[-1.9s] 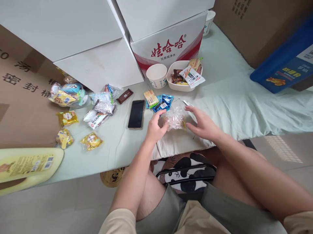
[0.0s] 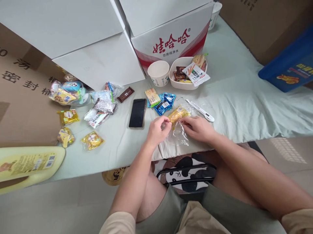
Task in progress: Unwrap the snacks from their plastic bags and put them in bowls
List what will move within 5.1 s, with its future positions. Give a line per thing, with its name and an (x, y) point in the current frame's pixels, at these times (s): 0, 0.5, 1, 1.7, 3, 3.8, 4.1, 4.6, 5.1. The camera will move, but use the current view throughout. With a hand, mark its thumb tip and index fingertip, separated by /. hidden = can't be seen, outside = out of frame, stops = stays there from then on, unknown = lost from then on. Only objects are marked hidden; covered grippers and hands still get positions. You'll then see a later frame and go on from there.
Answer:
clear plastic wrap: (179, 129) (173, 125) (174, 126) (167, 129) (162, 138) (165, 129) (168, 127) (166, 131) (169, 130)
yellow snack packet: (178, 115) (176, 115) (176, 119) (184, 112) (181, 59) stops
left hand: (170, 124)/(170, 124) (168, 126)/(167, 119) (166, 122)/(167, 122) (153, 114)/(151, 117) (146, 120)/(145, 120) (158, 127)/(160, 122) (161, 128)/(158, 117) (154, 127)/(155, 124) (155, 127)/(154, 124)
right hand: (184, 125)/(180, 124) (188, 123)/(183, 125) (183, 122)/(181, 124) (185, 118)/(182, 106) (178, 132)/(168, 120) (180, 123)/(180, 125) (185, 118)/(185, 121) (182, 123)/(184, 126) (187, 116)/(189, 120)

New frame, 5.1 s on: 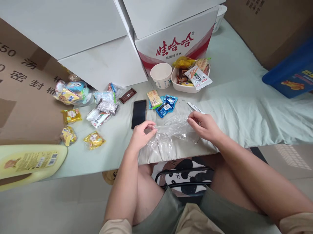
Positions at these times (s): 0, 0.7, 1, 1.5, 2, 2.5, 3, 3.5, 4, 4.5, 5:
clear plastic wrap: (170, 133) (170, 136) (170, 135) (169, 135) (167, 133) (170, 132) (170, 133) (170, 149) (173, 129) (171, 128) (173, 135)
left hand: (156, 130)/(155, 126) (162, 131)/(163, 129) (163, 131)/(164, 129) (161, 128)/(161, 129) (157, 126)/(154, 125) (159, 132)/(156, 126) (150, 129)/(147, 123) (156, 136)/(156, 129) (148, 117)/(168, 118) (166, 122)/(166, 118) (164, 119)/(160, 120)
right hand: (188, 120)/(191, 124) (183, 130)/(183, 133) (183, 130)/(183, 133) (183, 129)/(183, 132) (187, 119)/(188, 122) (190, 116)/(191, 119) (191, 116)/(190, 119) (182, 131)/(178, 125) (174, 126)/(176, 127) (179, 122)/(179, 121) (176, 126)/(175, 125)

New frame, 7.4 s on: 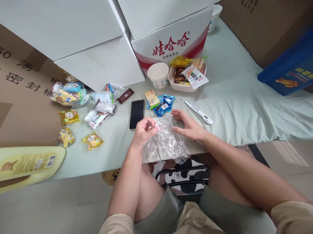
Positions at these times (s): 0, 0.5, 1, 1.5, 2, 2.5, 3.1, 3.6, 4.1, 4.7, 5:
clear plastic wrap: (167, 138) (169, 139) (171, 142) (175, 143) (177, 144) (178, 145) (178, 145) (170, 136) (169, 127) stops
left hand: (160, 128)/(152, 128) (160, 128)/(152, 128) (165, 128)/(159, 129) (169, 132)/(167, 133) (169, 132)/(167, 134) (168, 133)/(167, 134) (169, 132)/(168, 134) (162, 124)/(155, 120) (162, 125)/(155, 118) (163, 124)/(161, 120) (164, 122)/(162, 120)
right hand: (171, 130)/(170, 113) (174, 124)/(173, 110) (173, 126)/(171, 117) (172, 129)/(168, 123) (173, 130)/(168, 125) (173, 131)/(168, 128) (174, 131)/(169, 128) (173, 129)/(172, 111) (176, 123)/(176, 115) (175, 124)/(176, 120) (178, 125)/(177, 122)

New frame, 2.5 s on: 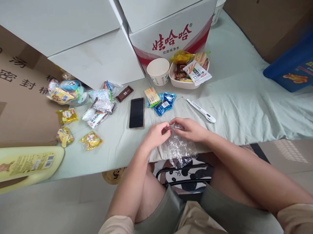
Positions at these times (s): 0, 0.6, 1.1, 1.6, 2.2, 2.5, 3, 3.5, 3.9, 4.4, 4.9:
clear plastic wrap: (179, 145) (179, 145) (171, 136) (170, 126) (170, 125) (169, 125) (172, 125) (172, 126) (172, 125) (171, 126) (173, 129)
left hand: (169, 132)/(168, 133) (170, 131)/(169, 133) (163, 123)/(156, 119) (163, 124)/(156, 117) (163, 122)/(162, 119) (165, 121)/(163, 119) (158, 122)/(155, 122) (155, 122)/(155, 121) (148, 113)/(154, 121) (159, 127)/(158, 119) (169, 131)/(167, 126)
right hand: (174, 130)/(169, 127) (175, 130)/(170, 127) (174, 128)/(173, 109) (177, 122)/(177, 113) (177, 122)/(178, 119) (179, 124)/(179, 120) (182, 117)/(181, 114) (181, 118)/(181, 117) (183, 115)/(181, 117) (179, 124)/(179, 115) (177, 127)/(174, 116)

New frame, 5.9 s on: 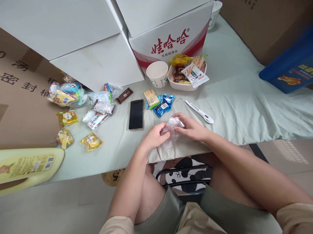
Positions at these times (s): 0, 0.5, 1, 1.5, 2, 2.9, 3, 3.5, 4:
left hand: (170, 133)/(169, 132) (170, 133)/(169, 133) (170, 130)/(169, 129) (170, 126)/(166, 123) (162, 122)/(161, 118) (167, 125)/(162, 119) (170, 127)/(163, 120) (171, 129)/(166, 123) (171, 133)/(170, 128)
right hand: (174, 129)/(171, 118) (174, 129)/(171, 120) (175, 125)/(172, 116) (173, 127)/(173, 123) (178, 121)/(175, 117) (173, 130)/(172, 123) (174, 130)/(172, 123) (174, 129)/(172, 125) (174, 132)/(172, 129)

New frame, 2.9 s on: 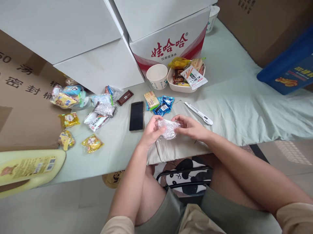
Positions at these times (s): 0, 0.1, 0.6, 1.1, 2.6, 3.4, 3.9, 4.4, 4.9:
clear plastic wrap: (168, 128) (168, 129) (170, 131) (171, 134) (168, 126) (170, 129) (173, 135) (170, 127) (169, 125)
left hand: (167, 127)/(162, 121) (169, 129)/(163, 121) (170, 130)/(166, 124) (171, 135)/(170, 129) (166, 126)/(163, 121) (170, 130)/(168, 127) (170, 137)/(171, 135) (168, 128)/(166, 124) (164, 125)/(161, 118)
right hand: (173, 132)/(171, 124) (174, 131)/(172, 124) (174, 131)/(172, 126) (174, 133)/(172, 130) (175, 127)/(175, 125) (176, 129)/(174, 128) (178, 135)/(174, 135) (176, 126)/(175, 124) (176, 125)/(175, 121)

